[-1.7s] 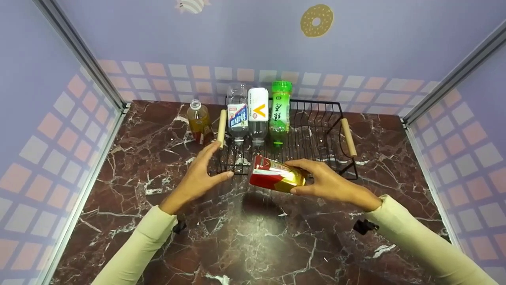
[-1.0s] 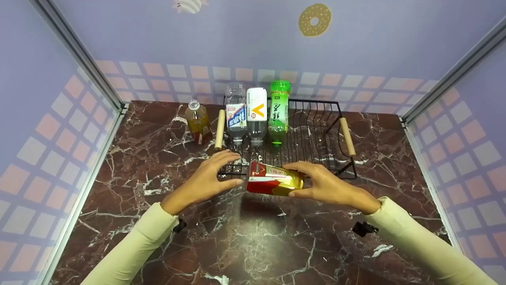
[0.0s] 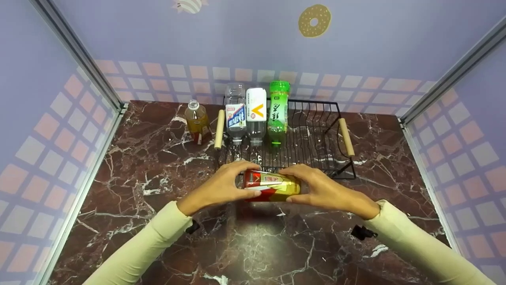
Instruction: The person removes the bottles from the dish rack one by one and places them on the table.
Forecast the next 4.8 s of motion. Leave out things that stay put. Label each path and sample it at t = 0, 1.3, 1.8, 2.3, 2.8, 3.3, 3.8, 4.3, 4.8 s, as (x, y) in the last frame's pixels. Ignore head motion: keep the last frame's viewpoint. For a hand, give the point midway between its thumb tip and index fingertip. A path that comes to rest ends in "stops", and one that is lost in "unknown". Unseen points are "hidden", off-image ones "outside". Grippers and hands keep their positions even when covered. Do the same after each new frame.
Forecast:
red and yellow iced tea bottle: (276, 185) (271, 192) (268, 191) (263, 189) (258, 190) (255, 191) (251, 188) (242, 178) (228, 169)
left hand: (258, 177) (276, 191) (275, 193) (268, 191) (263, 191) (259, 191) (253, 186) (242, 177) (228, 167)

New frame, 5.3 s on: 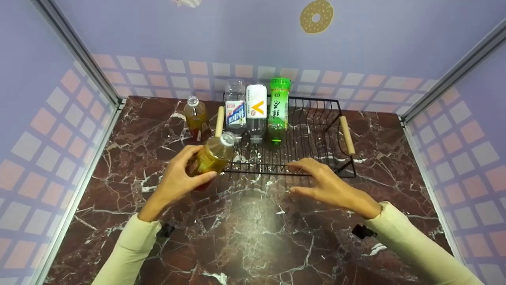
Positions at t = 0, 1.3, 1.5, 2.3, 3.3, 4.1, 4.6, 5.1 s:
red and yellow iced tea bottle: (210, 159) (176, 151) (175, 147) (172, 145) (177, 146) stops
left hand: (210, 158) (174, 147) (174, 143) (169, 142) (171, 159) (200, 160) (208, 155) (216, 150)
right hand: (286, 175) (287, 173) (288, 174) (289, 170) (291, 169) (294, 167) (294, 164) (294, 162)

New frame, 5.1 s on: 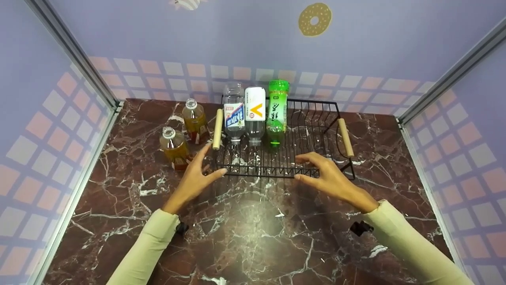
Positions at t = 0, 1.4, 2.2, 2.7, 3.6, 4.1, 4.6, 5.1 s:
right hand: (293, 165) (302, 135) (301, 125) (298, 120) (290, 116) (285, 115) (279, 115) (278, 116)

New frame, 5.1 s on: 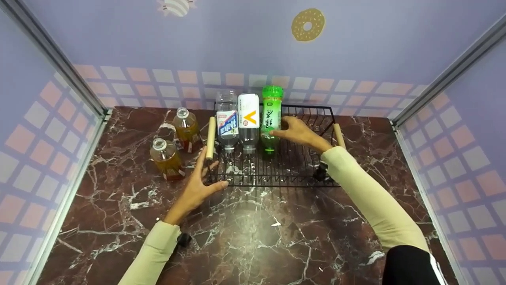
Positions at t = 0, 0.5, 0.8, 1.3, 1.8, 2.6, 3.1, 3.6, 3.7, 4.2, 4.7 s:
green tea bottle: (271, 119) (272, 118) (278, 112) (293, 115) (296, 123) (306, 131) (307, 137) (305, 144) (305, 144) (300, 156) (291, 163)
right hand: (272, 123) (271, 125) (274, 119) (289, 125) (292, 134) (304, 142) (305, 147) (304, 154) (304, 156) (301, 165) (297, 172)

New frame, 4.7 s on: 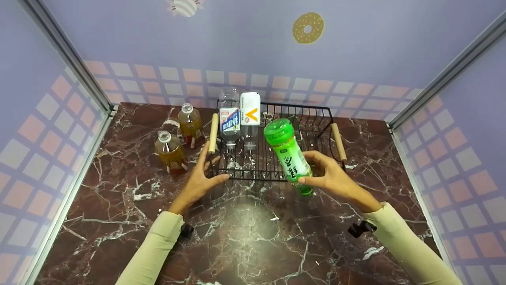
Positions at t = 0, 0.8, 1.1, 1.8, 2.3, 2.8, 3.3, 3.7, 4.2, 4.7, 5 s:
green tea bottle: (290, 158) (279, 171) (277, 174) (275, 181) (273, 184) (272, 188) (272, 192) (270, 195) stops
left hand: (215, 155) (215, 155) (215, 155) (215, 155) (213, 158) (214, 163) (226, 172) (236, 179) (245, 186) (254, 191) (258, 193)
right hand: (295, 167) (288, 177) (286, 178) (284, 184) (282, 187) (281, 190) (282, 192) (281, 193) stops

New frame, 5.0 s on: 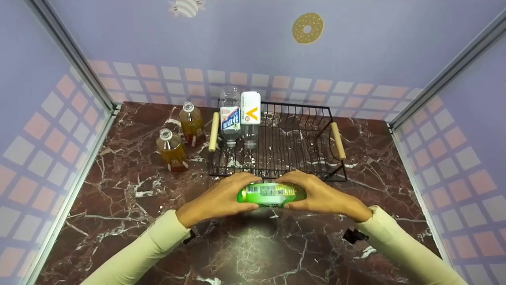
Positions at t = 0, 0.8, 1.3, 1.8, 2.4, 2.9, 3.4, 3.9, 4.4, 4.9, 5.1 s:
green tea bottle: (267, 195) (266, 196) (263, 198) (259, 200) (258, 201) (253, 198) (242, 194) (226, 190) (209, 187) (188, 181) (180, 181)
left hand: (257, 190) (260, 193) (262, 198) (261, 201) (258, 199) (251, 197) (237, 194) (224, 190) (208, 184) (185, 179) (178, 178)
right hand: (277, 192) (277, 193) (275, 196) (270, 198) (268, 195) (269, 190) (274, 181) (274, 182) (274, 182) (275, 178) (276, 177)

